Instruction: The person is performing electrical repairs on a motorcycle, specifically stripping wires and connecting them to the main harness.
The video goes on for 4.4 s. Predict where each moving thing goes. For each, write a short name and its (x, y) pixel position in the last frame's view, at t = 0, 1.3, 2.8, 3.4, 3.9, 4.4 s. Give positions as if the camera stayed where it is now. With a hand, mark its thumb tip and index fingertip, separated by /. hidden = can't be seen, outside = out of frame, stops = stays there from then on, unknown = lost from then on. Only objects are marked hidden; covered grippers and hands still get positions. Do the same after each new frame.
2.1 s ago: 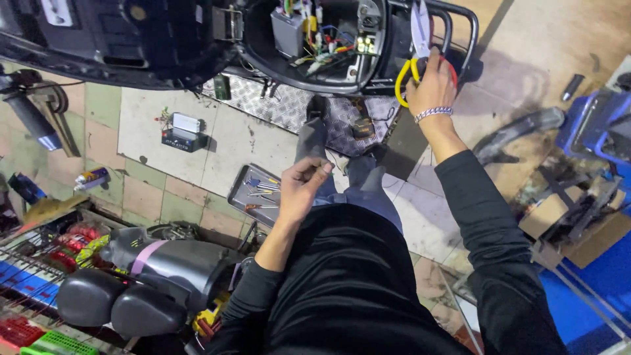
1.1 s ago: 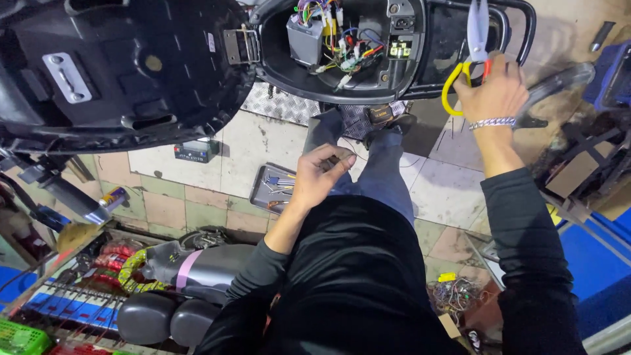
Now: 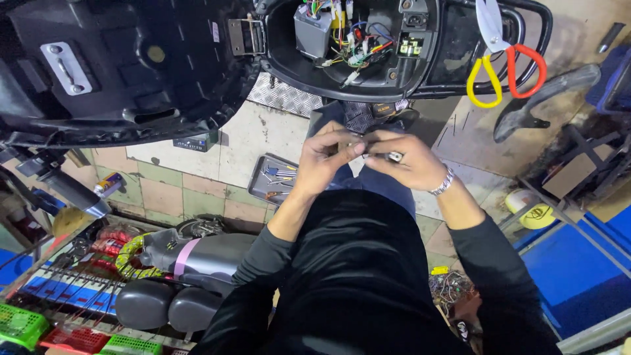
orange lighter with metal top: (392, 157) (380, 132) (403, 85) (403, 18) (398, 18) (387, 20)
green heat-shrink tube: hidden hidden (366, 86) hidden hidden (379, 22)
left hand: (365, 147)/(363, 144) (349, 129)/(348, 125) (362, 82)/(359, 76) (372, 16)/(367, 8) (361, 30)/(361, 26) (358, 28)/(360, 22)
right hand: (369, 159)/(368, 156) (341, 147)/(355, 143) (373, 91)/(380, 86) (382, 27)/(378, 22) (378, 24)/(379, 19) (369, 24)/(371, 23)

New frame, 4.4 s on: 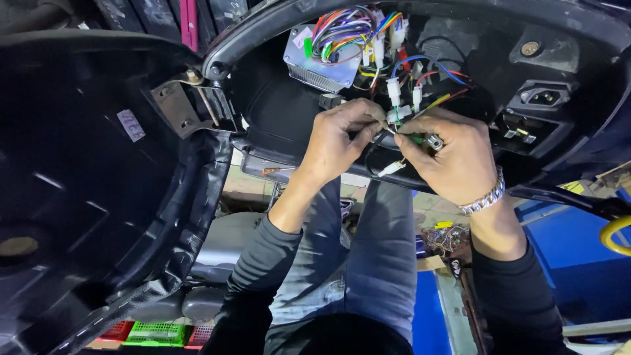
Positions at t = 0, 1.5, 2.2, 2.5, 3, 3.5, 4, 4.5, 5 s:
orange lighter with metal top: (433, 143) (429, 134) (431, 131) (431, 131) (434, 129) (443, 118) (433, 113) (432, 100) (430, 92)
green heat-shrink tube: (417, 139) (419, 123) (421, 119) (423, 118) (426, 117) (410, 94) (400, 93) hidden hidden
thin dark harness wire: (390, 130) (391, 119) (396, 114) (398, 115) (402, 115) (396, 101) (398, 98) (400, 84) (406, 79)
left hand: (378, 124)/(385, 119) (380, 114)/(387, 119) (388, 111)/(392, 107) (389, 112)/(393, 109) (393, 113)/(395, 113) (387, 103)/(390, 99) (400, 86)/(397, 81) (407, 73)/(399, 78) (412, 63)/(405, 73)
right hand: (399, 135)/(403, 134) (403, 118)/(404, 117) (407, 117)/(407, 113) (406, 115)/(406, 113) (409, 111)/(409, 111) (407, 101)/(409, 92) (400, 97)/(403, 92) (396, 89)/(398, 82) (395, 82)/(398, 76)

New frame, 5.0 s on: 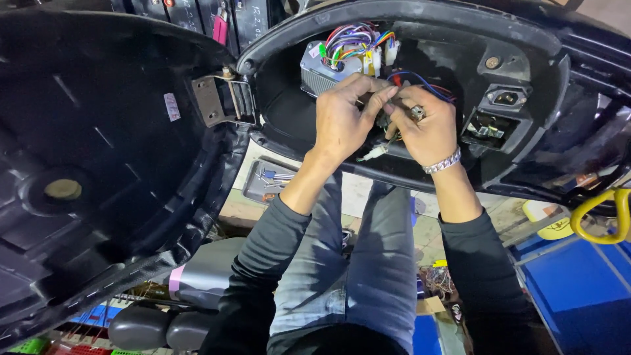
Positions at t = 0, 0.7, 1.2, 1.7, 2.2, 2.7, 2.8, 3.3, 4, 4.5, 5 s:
orange lighter with metal top: (417, 113) (429, 116) (420, 117) (410, 117) (407, 120) (401, 120) (400, 120) (398, 119) (399, 121) (399, 122) (385, 134)
thin dark harness wire: (393, 102) (393, 94) (379, 104) (375, 104) (374, 102) (372, 102) (370, 102) (369, 100) (369, 101) (366, 100) (364, 100)
thin white wire: hidden (379, 87) (369, 99) (365, 103) (366, 91) (369, 96) (369, 95) stops
left hand: (394, 87)/(389, 96) (367, 79)/(372, 55) (357, 97)/(356, 98) (363, 103)/(364, 99) (362, 96)/(360, 95) (365, 104)/(361, 95) (365, 104)/(363, 98) (358, 103)/(364, 106) (360, 103)/(363, 99) stops
right hand: (387, 106)/(389, 101) (396, 107)/(395, 100) (380, 105)/(380, 103) (376, 103)/(373, 101) (377, 103)/(370, 103) (371, 102)/(367, 98) (372, 102)/(368, 99) (370, 104)/(367, 97) (367, 105)/(366, 102) (369, 97)/(369, 97) (369, 94)/(369, 95)

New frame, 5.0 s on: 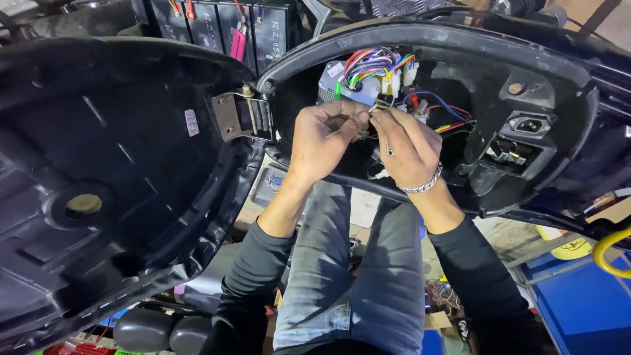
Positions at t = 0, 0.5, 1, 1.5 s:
orange lighter with metal top: (390, 150) (394, 143) (405, 129) (402, 132)
thin dark harness wire: (371, 115) (373, 118) (369, 127) (370, 138)
thin white wire: (373, 108) (375, 111) (361, 120) (367, 120)
left hand: (364, 116)/(370, 115) (369, 122)/(373, 118) (352, 125)/(354, 124) (364, 142)/(366, 132)
right hand: (376, 110)/(376, 111) (375, 113)/(377, 113) (371, 129)/(377, 124) (374, 136)/(373, 133)

